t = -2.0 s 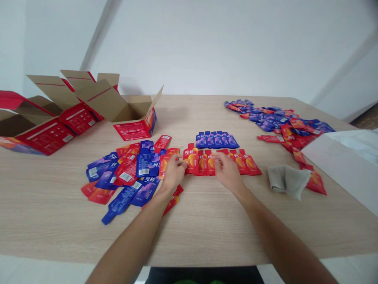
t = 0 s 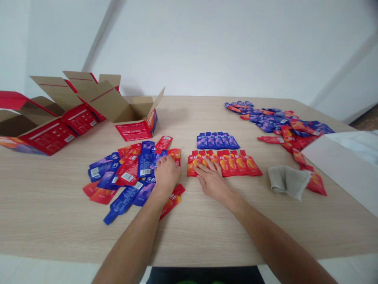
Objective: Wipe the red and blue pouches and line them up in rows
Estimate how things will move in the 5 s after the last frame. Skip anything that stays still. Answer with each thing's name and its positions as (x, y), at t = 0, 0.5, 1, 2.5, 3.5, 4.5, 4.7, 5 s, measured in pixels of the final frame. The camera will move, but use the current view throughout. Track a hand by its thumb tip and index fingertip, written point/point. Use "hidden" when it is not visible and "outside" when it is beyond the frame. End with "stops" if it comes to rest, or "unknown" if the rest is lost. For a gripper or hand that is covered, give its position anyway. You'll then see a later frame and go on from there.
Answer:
red pouch with orange fruit print: (166, 162) (172, 155) (200, 164) (202, 160) (201, 179) (202, 175) (205, 176) (202, 179)
left hand: (173, 166)/(170, 161) (170, 157)/(170, 154) (192, 160)/(196, 159) (196, 166)/(196, 157) (202, 170)/(203, 166) (198, 161)/(198, 166) (201, 162)/(200, 167) (204, 167)/(202, 174)
right hand: (199, 178)/(194, 169) (201, 175)/(195, 168) (210, 159)/(202, 171) (209, 165)/(206, 168) (204, 173)/(201, 170) (203, 170)/(206, 173) (205, 168)/(208, 159) (204, 170)/(209, 165)

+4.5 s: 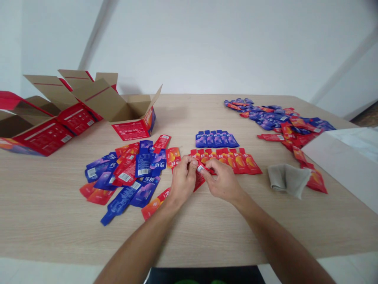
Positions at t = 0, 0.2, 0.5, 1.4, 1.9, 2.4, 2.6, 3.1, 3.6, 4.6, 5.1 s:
red pouch with orange fruit print: (199, 176) (201, 177) (199, 180) (195, 186) (194, 171) (192, 180) (191, 178) (195, 164) (202, 164) (247, 159) (243, 159)
left hand: (195, 161)/(196, 166) (198, 162)/(198, 166) (202, 167)/(200, 174) (197, 163)/(194, 171) (189, 157)/(193, 161) (193, 159)/(192, 165) (191, 158)/(190, 164) (196, 163)/(193, 166) (201, 163)/(199, 166) (202, 168)/(203, 168) (198, 169)/(201, 170)
right hand: (201, 170)/(203, 173) (203, 168)/(206, 159) (202, 169)/(207, 164) (205, 165)/(201, 166) (200, 173)/(196, 173) (194, 180)/(195, 183) (194, 178)/(195, 180) (199, 171)/(204, 159) (200, 173)/(205, 164) (242, 161)/(250, 158) (238, 159)/(246, 156)

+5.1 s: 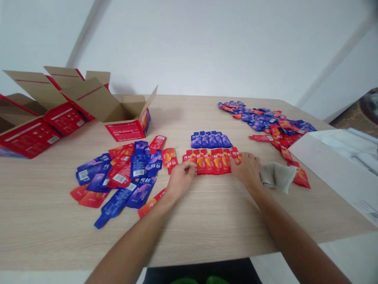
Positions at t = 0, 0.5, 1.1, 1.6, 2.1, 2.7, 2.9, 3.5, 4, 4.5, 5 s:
red pouch with orange fruit print: (169, 159) (168, 154) (168, 152) (182, 153) (195, 161) (190, 169) (188, 170) (190, 172) (192, 173) (192, 178) (192, 180)
left hand: (194, 168)/(198, 169) (176, 163)/(178, 158) (171, 162)/(171, 159) (169, 158)/(171, 157) (184, 160)/(189, 158) (187, 161)/(188, 164) (185, 162)/(186, 167) (184, 162)/(186, 167) (187, 164)/(189, 169) (195, 164)/(193, 169) (196, 164)/(193, 171)
right hand: (232, 159)/(239, 155) (198, 162)/(196, 155) (198, 170)/(193, 163) (200, 163)/(200, 153) (204, 168)/(203, 162) (196, 173)/(191, 163) (192, 173)/(188, 167) (193, 169)/(191, 168) (197, 165)/(196, 170) (197, 165)/(198, 165) (196, 165)/(199, 171)

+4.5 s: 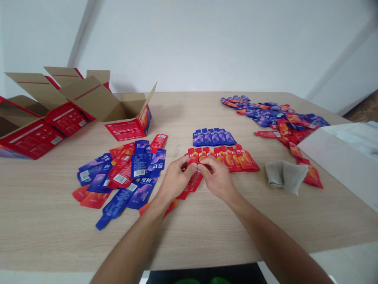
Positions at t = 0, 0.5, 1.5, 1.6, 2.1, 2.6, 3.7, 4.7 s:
red pouch with orange fruit print: (193, 180) (192, 183) (190, 172) (196, 170) (193, 182) (194, 181) (205, 157) (234, 156)
left hand: (196, 164)/(194, 170) (197, 164)/(194, 171) (186, 156)/(192, 164) (187, 155)/(190, 170) (195, 161)/(194, 170) (195, 160)/(194, 169) (188, 158)/(188, 162) (191, 162)/(191, 165)
right hand: (199, 165)/(199, 165) (197, 165)/(201, 171) (198, 174)/(192, 173) (202, 166)/(200, 170) (201, 162)/(203, 173) (204, 159)/(200, 168) (204, 164)/(210, 154) (231, 160)/(241, 156)

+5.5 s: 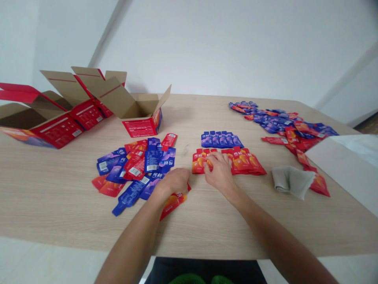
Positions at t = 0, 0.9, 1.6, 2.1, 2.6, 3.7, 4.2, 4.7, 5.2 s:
red pouch with orange fruit print: (174, 202) (201, 178) (204, 170) (206, 164) (208, 167) (210, 162) (221, 157) (235, 157) (234, 157)
left hand: (186, 192)/(186, 185) (203, 157)/(198, 162) (200, 153)/(197, 164) (208, 157)/(205, 157) (200, 156)/(200, 167) (200, 157)/(200, 162) (204, 162)/(207, 161) (204, 164)/(207, 165) (204, 166)/(208, 167)
right hand: (207, 164)/(205, 161) (205, 166)/(203, 172) (207, 165)/(205, 167) (210, 162)/(207, 162) (212, 161)/(212, 169) (204, 174)/(210, 161) (216, 164)/(224, 156) (230, 161)/(239, 154) (230, 162)/(239, 155)

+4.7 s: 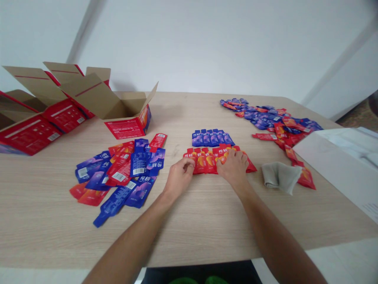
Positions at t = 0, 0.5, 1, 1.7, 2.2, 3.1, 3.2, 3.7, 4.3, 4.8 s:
blue pouch with purple fruit print: (155, 161) (155, 161) (155, 161) (158, 156) (159, 154) (195, 162) (194, 167) (196, 174) (192, 153) (190, 153)
left hand: (193, 165)/(196, 166) (193, 167)/(197, 168) (186, 167)/(193, 166) (168, 166)/(167, 161) (160, 160)/(163, 158) (184, 152)/(187, 162) (186, 154)/(188, 163) (195, 159)/(193, 167) (198, 162)/(196, 161) (200, 169)/(191, 158)
right hand: (221, 160)/(230, 153) (220, 161)/(230, 154) (218, 159)/(225, 154) (199, 171)/(195, 167) (200, 170)/(195, 168) (202, 165)/(198, 164) (201, 164)/(198, 166) (202, 160)/(202, 171) (204, 161)/(203, 160) (198, 164)/(200, 175)

